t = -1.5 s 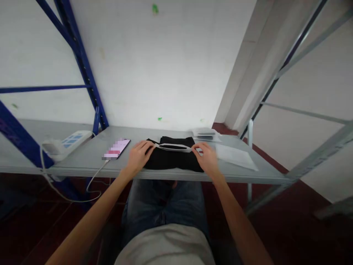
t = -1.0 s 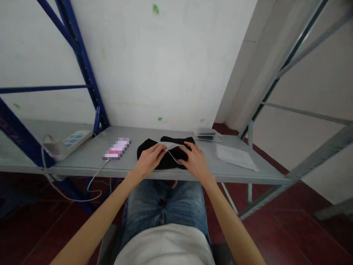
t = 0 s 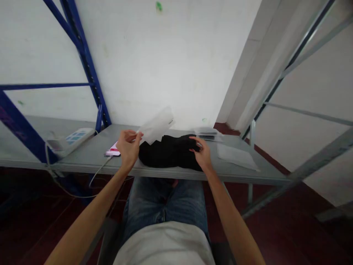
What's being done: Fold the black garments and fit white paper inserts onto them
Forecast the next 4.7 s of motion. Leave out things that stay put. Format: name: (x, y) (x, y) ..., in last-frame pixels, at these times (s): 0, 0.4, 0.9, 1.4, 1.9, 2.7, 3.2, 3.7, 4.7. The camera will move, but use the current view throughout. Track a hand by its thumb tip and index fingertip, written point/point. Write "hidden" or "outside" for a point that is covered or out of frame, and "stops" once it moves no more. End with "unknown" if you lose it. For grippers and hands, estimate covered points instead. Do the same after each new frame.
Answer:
translucent white sleeve: (156, 126) (177, 141) (178, 140) (180, 142) (177, 142) (180, 141) (237, 147) (236, 153) (237, 154)
left hand: (141, 133)/(135, 133) (158, 142)/(156, 142) (163, 145)/(162, 146) (166, 149)/(165, 150) (167, 150)/(169, 151) (167, 147)/(167, 148) (164, 156)/(161, 151) (176, 153)/(176, 146) (162, 147)/(153, 138)
right hand: (192, 148)/(190, 139) (188, 147)/(186, 144) (184, 146)/(187, 142) (197, 145)/(200, 136) (179, 149)/(177, 150) (191, 147)/(188, 141) (243, 149)/(244, 147) (230, 150)/(233, 146) (189, 150)/(192, 153)

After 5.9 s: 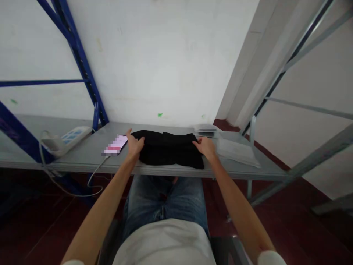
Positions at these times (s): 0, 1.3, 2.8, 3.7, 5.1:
left hand: (143, 138)/(131, 128) (147, 158)/(148, 156) (160, 132)/(161, 132) (173, 143)/(171, 137) (185, 159)/(182, 147)
right hand: (194, 142)/(196, 144) (205, 150)/(201, 148) (199, 138)/(197, 138) (179, 144)/(178, 138) (204, 134)/(204, 130)

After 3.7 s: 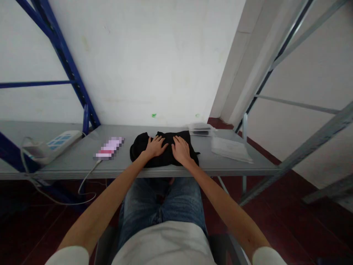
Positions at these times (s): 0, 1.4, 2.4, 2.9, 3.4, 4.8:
black garment: (166, 149) (158, 155) stops
translucent white sleeve: (200, 127) (197, 128) (169, 149) (166, 150) (167, 150) (169, 147)
left hand: (167, 144)/(166, 138) (180, 159)/(177, 148) (155, 149)/(157, 149) (167, 155)/(170, 146) (170, 155)/(173, 148) (160, 148)/(161, 147)
right hand: (173, 144)/(172, 138) (199, 133)/(198, 129) (184, 152)/(180, 147) (173, 152)/(172, 149) (174, 150)/(172, 150) (178, 151)/(172, 147)

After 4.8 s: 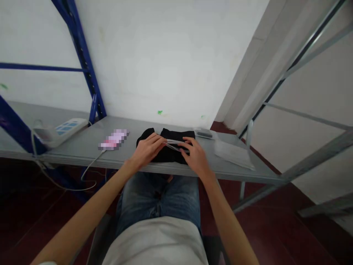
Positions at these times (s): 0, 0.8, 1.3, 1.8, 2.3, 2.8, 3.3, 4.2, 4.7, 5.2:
translucent white sleeve: (175, 144) (174, 144) (148, 122) (181, 133) (183, 139) (189, 138) (236, 151) (235, 152) (238, 154) (238, 154)
left hand: (165, 144)/(167, 144) (158, 141)/(163, 137) (136, 125)/(136, 124) (163, 142)/(168, 138) (167, 146)/(173, 141) (173, 150)/(178, 142) (181, 149)/(182, 144) (164, 148)/(162, 137) (147, 131)/(136, 124) (148, 131)/(143, 123)
right hand: (182, 149)/(177, 145) (185, 142)/(181, 137) (198, 136)/(199, 130) (190, 142)/(188, 135) (187, 144)/(183, 143) (195, 145)/(191, 139) (239, 153)/(237, 150) (237, 158)/(235, 153) (178, 143)/(184, 142) (193, 142)/(197, 141)

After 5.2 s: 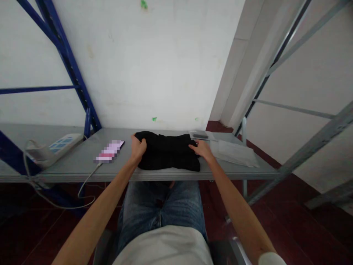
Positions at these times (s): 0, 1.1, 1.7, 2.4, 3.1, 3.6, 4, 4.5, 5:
left hand: (143, 139)/(137, 132) (143, 159)/(145, 159) (145, 136)/(145, 137) (158, 150)/(158, 151) (167, 137)/(168, 136) (167, 148)/(166, 142) (165, 148)/(164, 141) (167, 154)/(167, 148) (169, 160)/(167, 148)
right hand: (189, 146)/(193, 144) (203, 167)/(194, 164) (196, 155)/(192, 151) (194, 152)/(191, 151) (181, 137)/(178, 134) (170, 154)/(179, 144) (181, 142)/(186, 137) (177, 149)/(178, 140) (171, 157)/(175, 148)

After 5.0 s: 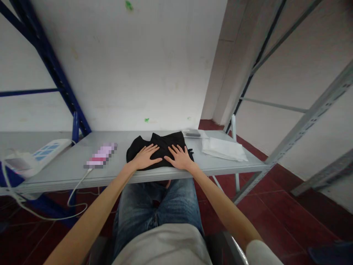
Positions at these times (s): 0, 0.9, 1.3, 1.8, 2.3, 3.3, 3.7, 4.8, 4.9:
translucent white sleeve: (192, 134) (191, 133) (189, 124) (158, 151) (155, 150) (159, 151) (159, 150) (159, 139) (160, 140)
left hand: (162, 160)/(161, 148) (163, 159)/(162, 148) (150, 154)/(149, 143) (155, 157)/(156, 157) (150, 154)/(151, 155) (155, 156)/(156, 156) (152, 153)/(152, 147) (144, 145)/(143, 147) (145, 146)/(144, 147)
right hand: (165, 157)/(169, 147) (193, 136)/(190, 133) (192, 127)/(189, 122) (167, 153)/(161, 150) (162, 153)/(162, 154) (167, 157)/(164, 148) (167, 150)/(162, 144) (177, 145)/(178, 136) (178, 143)/(180, 134)

